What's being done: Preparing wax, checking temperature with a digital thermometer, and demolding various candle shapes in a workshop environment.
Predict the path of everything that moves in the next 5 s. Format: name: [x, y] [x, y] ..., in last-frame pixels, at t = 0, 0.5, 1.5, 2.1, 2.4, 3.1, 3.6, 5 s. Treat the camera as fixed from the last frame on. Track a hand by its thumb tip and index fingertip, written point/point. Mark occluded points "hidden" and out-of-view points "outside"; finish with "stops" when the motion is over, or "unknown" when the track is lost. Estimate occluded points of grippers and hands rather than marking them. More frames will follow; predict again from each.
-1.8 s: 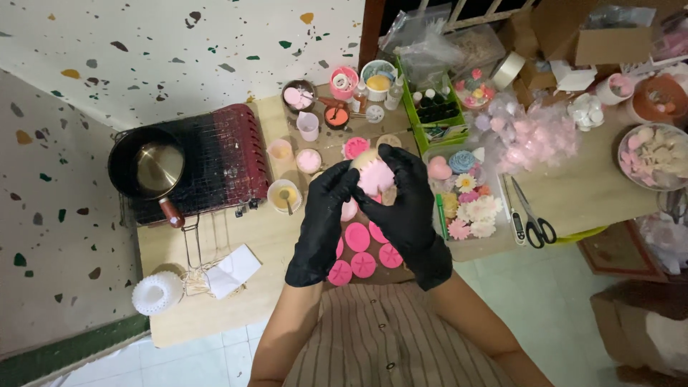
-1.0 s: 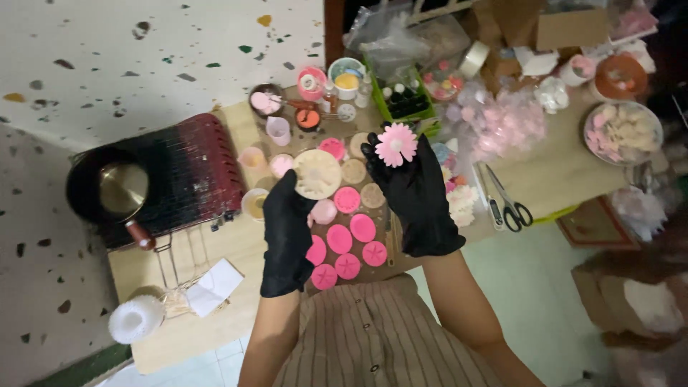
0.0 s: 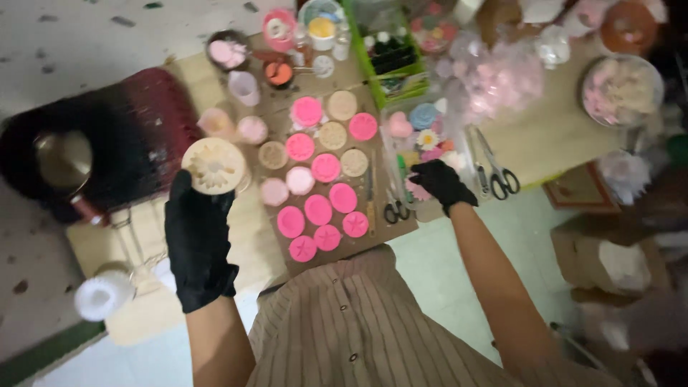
cream silicone flower mold: [213, 166] [137, 219] [130, 264] [159, 218] [202, 195] [252, 177] [255, 177] [291, 171]
left hand: [179, 181]/[199, 162] [104, 244]/[124, 221] [98, 290]/[118, 268] [129, 243]/[138, 227] [172, 218]/[182, 196] [237, 218]/[238, 188] [247, 216]/[244, 187] [292, 204]/[275, 178]
right hand: [411, 180]/[413, 169] [315, 197]/[315, 192] [257, 253]/[252, 251] [234, 213]/[227, 205] [248, 210]/[243, 189] [287, 196]/[288, 176] [285, 193]/[283, 182] [306, 186]/[311, 164]

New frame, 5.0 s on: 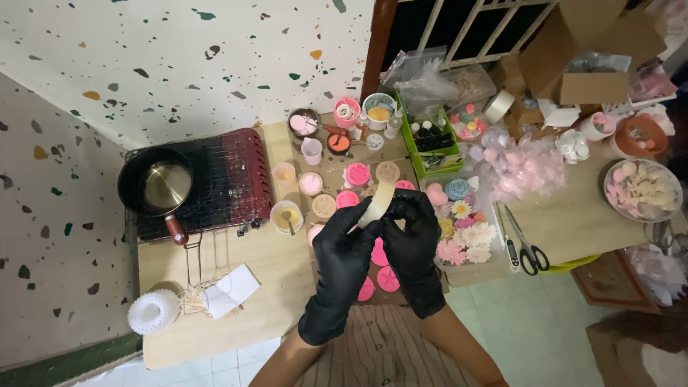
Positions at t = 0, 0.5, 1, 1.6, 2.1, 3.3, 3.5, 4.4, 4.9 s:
cream silicone flower mold: [378, 203] [372, 195] [374, 198] [372, 190] [376, 198] [350, 204] [351, 198] [330, 182] [330, 182]
left hand: [378, 227]/[370, 204] [367, 217]/[363, 200] [372, 222]/[364, 202] [341, 198]/[355, 188] [355, 202]/[358, 193] [336, 224]/[336, 215] [318, 238]/[320, 222] [240, 308]/[251, 292] [245, 298]/[258, 283]
right hand: [384, 219]/[393, 201] [384, 207]/[389, 200] [382, 210]/[390, 199] [417, 196]/[417, 182] [391, 194]/[392, 179] [376, 217]/[372, 206] [369, 204]/[367, 193] [333, 173]/[332, 168] [342, 182]/[332, 166]

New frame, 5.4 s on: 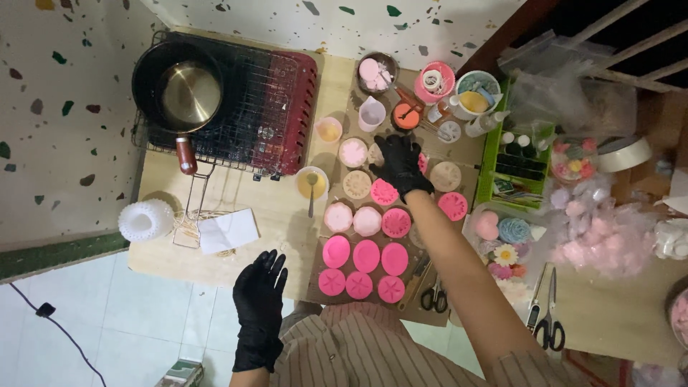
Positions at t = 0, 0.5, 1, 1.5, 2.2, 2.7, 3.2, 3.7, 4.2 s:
translucent white silicone flower mold: [353, 153] [353, 153] [352, 152] [340, 267] [303, 284] [305, 285] [307, 285] stops
pink flower candle: [353, 152] [353, 152] [351, 151] [340, 267] [305, 284] [307, 286] [309, 285] stops
left hand: [248, 270]/[267, 253] [247, 272]/[266, 255] [240, 274]/[260, 254] [319, 262]/[327, 252] [298, 277]/[299, 270] [301, 278]/[302, 269] stops
right hand: [372, 169]/[377, 139] [373, 170]/[377, 142] [341, 166]/[365, 143] [365, 241]/[377, 215] [417, 167]/[426, 165] [413, 162]/[416, 155] [406, 165]/[408, 156] [406, 167]/[410, 156] [424, 150]/[419, 142]

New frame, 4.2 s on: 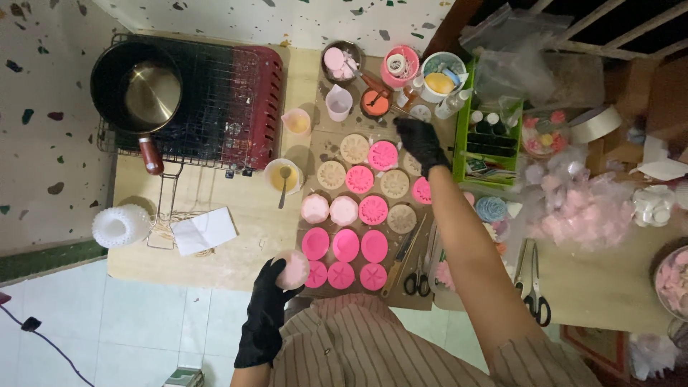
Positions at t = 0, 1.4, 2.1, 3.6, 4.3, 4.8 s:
translucent white silicone flower mold: [291, 270] [344, 282] [359, 267] [382, 243] [380, 248] [389, 244]
pink flower candle: [292, 270] [344, 280] [361, 266] [383, 245] [381, 241] [390, 244]
left hand: [281, 265]/[284, 257] [344, 322]/[364, 283] [359, 301]/[383, 271] [381, 265]/[394, 239] [389, 275]/[396, 239] [390, 262]/[404, 239]
right hand: [398, 130]/[393, 122] [379, 267]/[378, 246] [400, 265]/[395, 262] [407, 260]/[410, 255] [399, 255]/[403, 257] [422, 254]/[416, 255]

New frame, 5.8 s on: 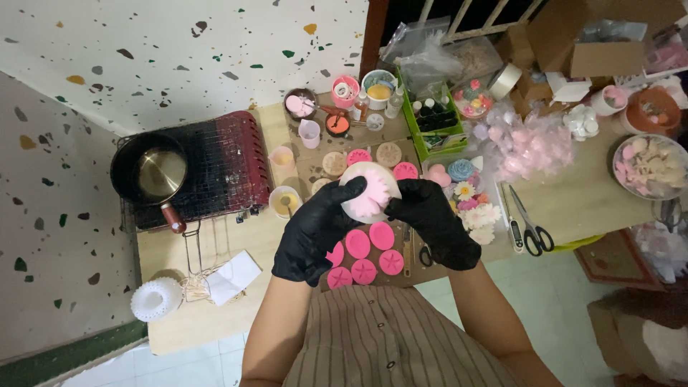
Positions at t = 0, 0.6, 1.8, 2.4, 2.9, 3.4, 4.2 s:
translucent white silicone flower mold: [369, 192] [376, 183] [374, 183] [373, 202] [378, 194] [374, 188] [242, 262]
pink flower candle: [369, 193] [375, 193] [380, 195] [378, 206] [387, 200] [439, 179] hidden
left hand: [357, 183]/[370, 174] [353, 183]/[362, 182] [355, 188]/[364, 185] [357, 191]/[368, 195] [363, 188]/[367, 195] [351, 184]/[359, 184] [248, 265]/[246, 261]
right hand: [387, 198]/[388, 197] [402, 175]/[399, 164] [363, 212]/[388, 168] [373, 222]/[383, 185] [383, 219]/[394, 180] [468, 179]/[437, 168] [442, 205]/[446, 198]

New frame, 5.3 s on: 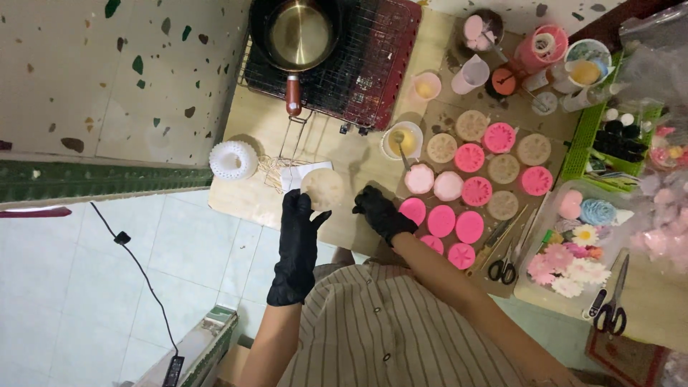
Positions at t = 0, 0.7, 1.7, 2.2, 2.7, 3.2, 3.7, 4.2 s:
translucent white silicone flower mold: [323, 189] [333, 183] [387, 194] [522, 200] [582, 227] [585, 237] [586, 255] [600, 266]
left hand: [304, 198]/[309, 190] [314, 191]/[319, 183] [371, 195]/[370, 191] [491, 207]/[490, 197] [542, 248]/[540, 225] [545, 266]/[544, 233] [549, 292]/[565, 247] [570, 303]/[592, 269]
right hand: [360, 201]/[356, 196] [405, 190]/[405, 192] [449, 201]/[444, 198] [535, 242]/[540, 240] [582, 266]/[618, 270] [577, 276]/[611, 275] [570, 289]/[605, 274] [578, 290]/[615, 275]

